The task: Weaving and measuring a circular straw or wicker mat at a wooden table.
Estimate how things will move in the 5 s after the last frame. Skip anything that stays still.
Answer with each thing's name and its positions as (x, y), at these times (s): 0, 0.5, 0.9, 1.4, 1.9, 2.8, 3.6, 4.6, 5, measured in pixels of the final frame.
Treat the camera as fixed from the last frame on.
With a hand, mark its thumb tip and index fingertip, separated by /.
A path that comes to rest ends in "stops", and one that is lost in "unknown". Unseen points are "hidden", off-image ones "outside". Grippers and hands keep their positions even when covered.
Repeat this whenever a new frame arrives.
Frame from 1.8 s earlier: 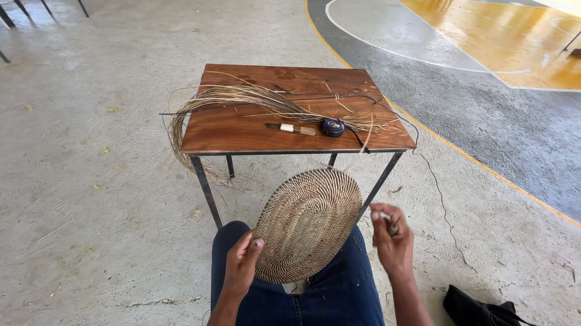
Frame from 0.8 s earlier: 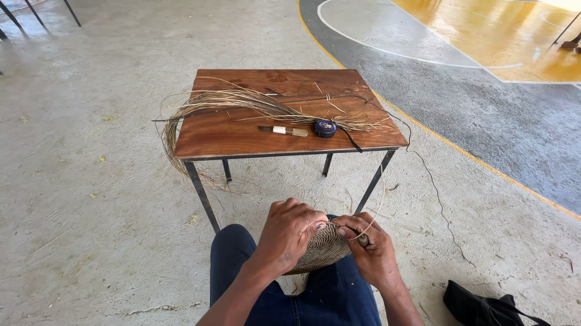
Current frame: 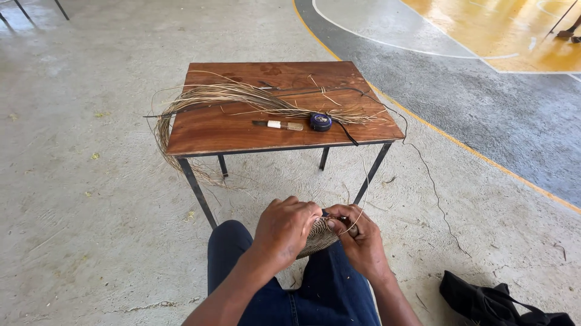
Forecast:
small weaving awl: (351, 229) (354, 231) (431, 243) (354, 218) (352, 224) (349, 223) (373, 316) (353, 229) (351, 230)
left hand: (318, 220)/(319, 218) (315, 218)/(310, 217) (314, 220)/(311, 215) (315, 230)/(312, 220) (317, 233)/(315, 223) (313, 223)/(312, 217) (314, 216)/(308, 217) (311, 240)/(311, 227) (316, 239)/(313, 232)
right hand: (330, 223)/(328, 213) (333, 222)/(330, 217) (407, 212)/(436, 187) (332, 213)/(331, 204) (330, 220)/(329, 211) (326, 221)/(328, 200) (353, 279)/(354, 281) (330, 224)/(329, 218) (329, 227)/(327, 221)

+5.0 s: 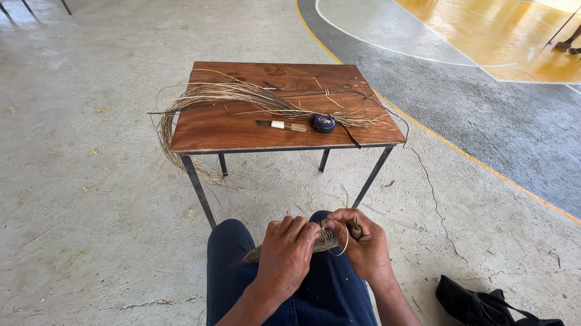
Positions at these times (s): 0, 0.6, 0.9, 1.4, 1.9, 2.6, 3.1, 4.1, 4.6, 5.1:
oval woven straw mat: (304, 244) (304, 245) (306, 245) (306, 243) (306, 243) (309, 234) (304, 237) (305, 235) (292, 228) (279, 219)
small weaving awl: (354, 230) (352, 229) (348, 230) (355, 232) (351, 237) (345, 203) (333, 238) (355, 270) (350, 235) (346, 220)
left hand: (319, 237)/(317, 230) (323, 241)/(318, 229) (320, 239)/(318, 230) (316, 233)/(312, 225) (315, 231)/(311, 224) (309, 220)/(322, 205) (308, 216)/(319, 202) (312, 217)/(317, 199) (265, 219)/(262, 200) (240, 204)/(244, 206)
right hand: (332, 226)/(331, 220) (331, 226)/(328, 222) (327, 226)/(324, 228) (335, 228)/(330, 225) (331, 232)/(333, 218) (322, 205)/(322, 202) (320, 226)/(321, 219) (336, 256)/(337, 250) (336, 230)/(337, 222) (327, 203)/(326, 209)

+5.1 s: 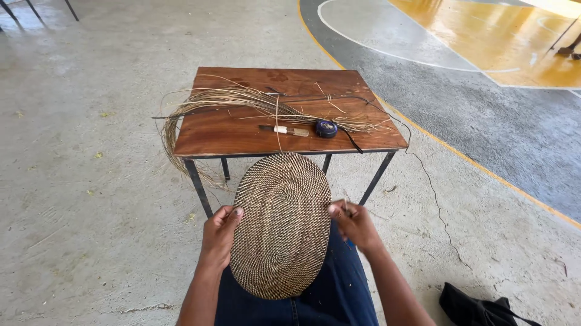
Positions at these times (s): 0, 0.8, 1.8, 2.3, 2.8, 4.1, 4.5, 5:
oval woven straw mat: (281, 225) (288, 271) (279, 271) (279, 271) (282, 282) (275, 238) (275, 229) (276, 227)
dark blue tape measure: (326, 129) (322, 125) (309, 322) (337, 325) outside (372, 323) (371, 314) (371, 310)
left hand: (240, 211)/(245, 213) (249, 274)/(246, 284) (297, 305)/(300, 305) (279, 288)/(278, 299) (235, 221)/(227, 223) (219, 190)/(219, 180) (218, 178)/(217, 167) (219, 175)/(218, 164)
right hand: (328, 209)/(328, 215) (318, 134)/(327, 118) (313, 315)/(311, 298) unknown

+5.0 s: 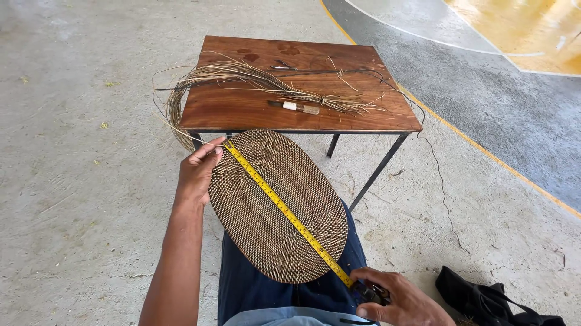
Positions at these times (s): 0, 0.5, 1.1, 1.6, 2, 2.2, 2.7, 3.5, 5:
oval woven straw mat: (278, 206) (280, 205) (278, 204) (279, 205) (277, 206) (277, 205) (266, 231) (277, 250) (270, 204)
dark blue tape measure: (369, 293) (368, 291) (368, 289) (368, 290) (369, 291) (369, 291) (391, 296) (398, 297) (385, 295)
left hand: (222, 151)/(222, 140) (224, 150)/(224, 139) (223, 149)/(223, 137) (224, 149)/(223, 138) (228, 150)/(228, 139) (228, 151)/(229, 139) (239, 159)/(242, 155) (255, 248)/(238, 214) (229, 173)/(237, 172)
right hand: (361, 304)/(355, 276) (361, 300)/(358, 276) (360, 299)/(358, 275) (359, 300)/(354, 273) (363, 298)/(355, 275) (362, 298)/(355, 275) (389, 304)/(372, 277) (394, 300)/(381, 278) (384, 299)/(370, 279)

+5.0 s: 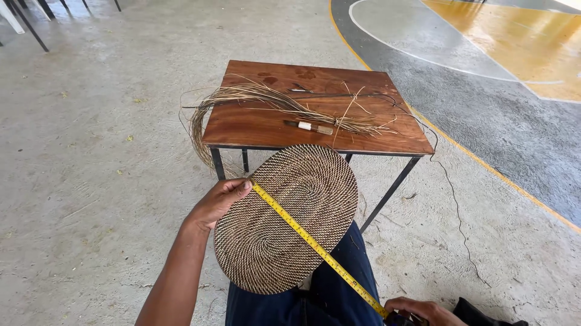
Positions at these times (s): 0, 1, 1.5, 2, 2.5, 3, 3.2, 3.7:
oval woven straw mat: (286, 218) (282, 215) (282, 214) (293, 236) (282, 232) (269, 227) (272, 236) (284, 246)
dark blue tape measure: (399, 320) (406, 311) (402, 313) (370, 297) (377, 257) (366, 256) (358, 218) (331, 128)
left hand: (248, 186)/(255, 186) (245, 182)/(252, 186) (246, 182)/(254, 184) (264, 206)/(269, 211) (240, 216)/(252, 220) (222, 222)/(233, 220) (226, 230)/(238, 228) (238, 240)/(249, 240)
right hand: (399, 323)/(384, 301) (395, 324)/(385, 297) (391, 323)/(377, 299) (359, 306)/(353, 288) (372, 255)/(367, 241) (354, 260)/(360, 237) (345, 231)/(360, 204) (319, 147)/(338, 113)

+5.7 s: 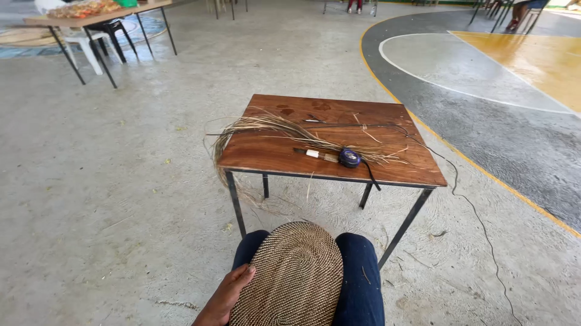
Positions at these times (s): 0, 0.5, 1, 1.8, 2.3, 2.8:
oval woven straw mat: (290, 279) (282, 271) (303, 261) (333, 262) (330, 266) (329, 244)
small weaving awl: hidden hidden hidden (383, 307) (384, 314) (366, 322)
left hand: (253, 267)/(259, 274) (242, 257)/(251, 266) (261, 244)/(273, 249) (274, 265)/(274, 280) (273, 280)/(274, 287) (277, 277)/(274, 287)

